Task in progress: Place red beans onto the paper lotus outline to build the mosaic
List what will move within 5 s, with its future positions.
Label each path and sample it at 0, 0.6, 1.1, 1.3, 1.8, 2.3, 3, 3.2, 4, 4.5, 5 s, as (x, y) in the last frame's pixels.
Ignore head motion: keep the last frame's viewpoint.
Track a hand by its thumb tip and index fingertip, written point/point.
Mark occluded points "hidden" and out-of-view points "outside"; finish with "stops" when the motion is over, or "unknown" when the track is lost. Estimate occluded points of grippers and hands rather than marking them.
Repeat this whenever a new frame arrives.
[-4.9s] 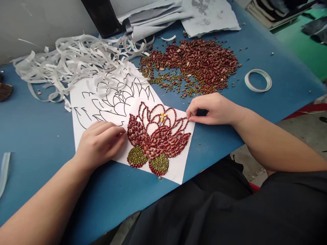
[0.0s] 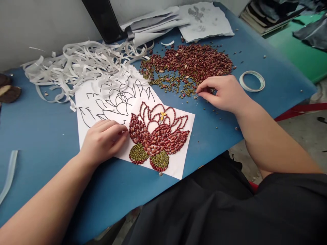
red bean: (198, 93) (181, 128) (180, 129) (181, 127) (179, 128) (180, 126) (182, 126) (181, 128) hidden hidden hidden
red bean: hidden hidden hidden hidden hidden hidden hidden hidden hidden (194, 90) (193, 97)
right hand: (199, 94)/(195, 97) (184, 127)/(183, 130) (182, 128)/(181, 131) (183, 127)/(183, 130) (182, 126)/(180, 130) (182, 125)/(182, 128) (183, 126)/(184, 129) (183, 127)/(184, 131) (202, 93)/(199, 95) (195, 90)/(192, 93) (195, 98)/(192, 98)

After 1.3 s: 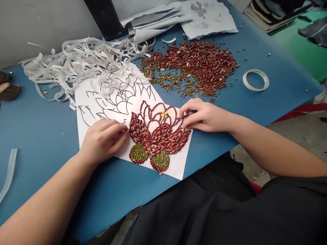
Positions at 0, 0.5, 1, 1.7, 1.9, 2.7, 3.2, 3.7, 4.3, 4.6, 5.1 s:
red bean: hidden hidden hidden hidden hidden hidden (197, 89) (195, 96) (181, 128) (180, 128) (184, 128)
right hand: (185, 127)/(184, 130) (184, 126)/(182, 130) (183, 125)/(184, 128) (184, 126)/(185, 129) (185, 126)/(185, 131) (205, 92)/(201, 94) (198, 89)/(194, 92) (197, 97)/(194, 97) (184, 127)/(183, 129) (183, 128)/(181, 129) (185, 130)/(185, 130)

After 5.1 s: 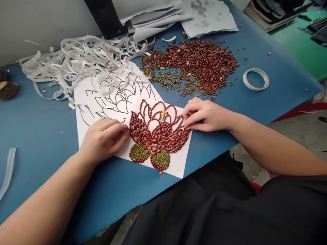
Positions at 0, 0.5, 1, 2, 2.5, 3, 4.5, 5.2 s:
left hand: (127, 130)/(128, 132) (127, 130)/(128, 132) (126, 130)/(128, 132) (126, 131)/(128, 133) (126, 131)/(128, 133) (126, 131)/(128, 131) (120, 129)/(123, 132) (117, 132)/(122, 135)
right hand: (185, 129)/(185, 129) (188, 128)/(187, 130) (188, 128)/(186, 129) (188, 128)/(182, 129) (188, 130)/(181, 130) (185, 154)/(187, 151) (181, 86)/(181, 90) (172, 55)/(166, 56)

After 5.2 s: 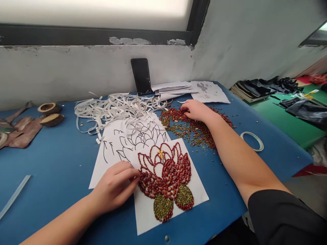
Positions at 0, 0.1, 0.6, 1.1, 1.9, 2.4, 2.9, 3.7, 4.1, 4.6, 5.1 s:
right hand: (185, 113)/(180, 112) (184, 114)/(179, 114) (184, 116)/(182, 117) (191, 119)/(189, 120) (176, 128)/(171, 129) (177, 126)/(171, 128) (177, 127)/(174, 131) (167, 150)/(166, 155) (161, 154)/(162, 158) (171, 135)/(171, 140) (167, 155)/(162, 160)

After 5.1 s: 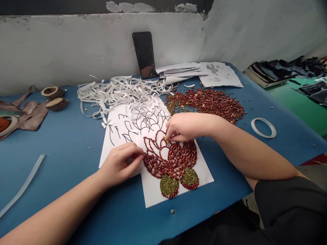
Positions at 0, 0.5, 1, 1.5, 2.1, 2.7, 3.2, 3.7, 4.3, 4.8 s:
right hand: (173, 138)/(168, 143) (171, 137)/(168, 142) (185, 112)/(181, 116) (178, 113)/(176, 116) (176, 127)/(176, 130) (172, 135)/(173, 138) (175, 133)/(173, 138) (178, 114)/(176, 117) (171, 127)/(172, 131) (168, 136)/(168, 140)

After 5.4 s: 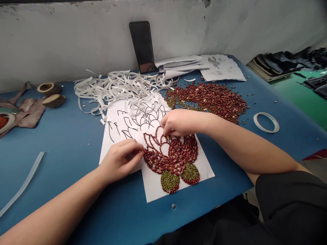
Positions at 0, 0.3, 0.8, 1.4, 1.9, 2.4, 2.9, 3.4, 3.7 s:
right hand: (169, 132)/(166, 138) (171, 132)/(169, 137) (171, 135)/(174, 137) (183, 114)/(182, 120) (186, 109)/(182, 110) (182, 110)/(179, 112) (177, 120)/(174, 123) (172, 133)/(171, 138) (173, 131)/(171, 136)

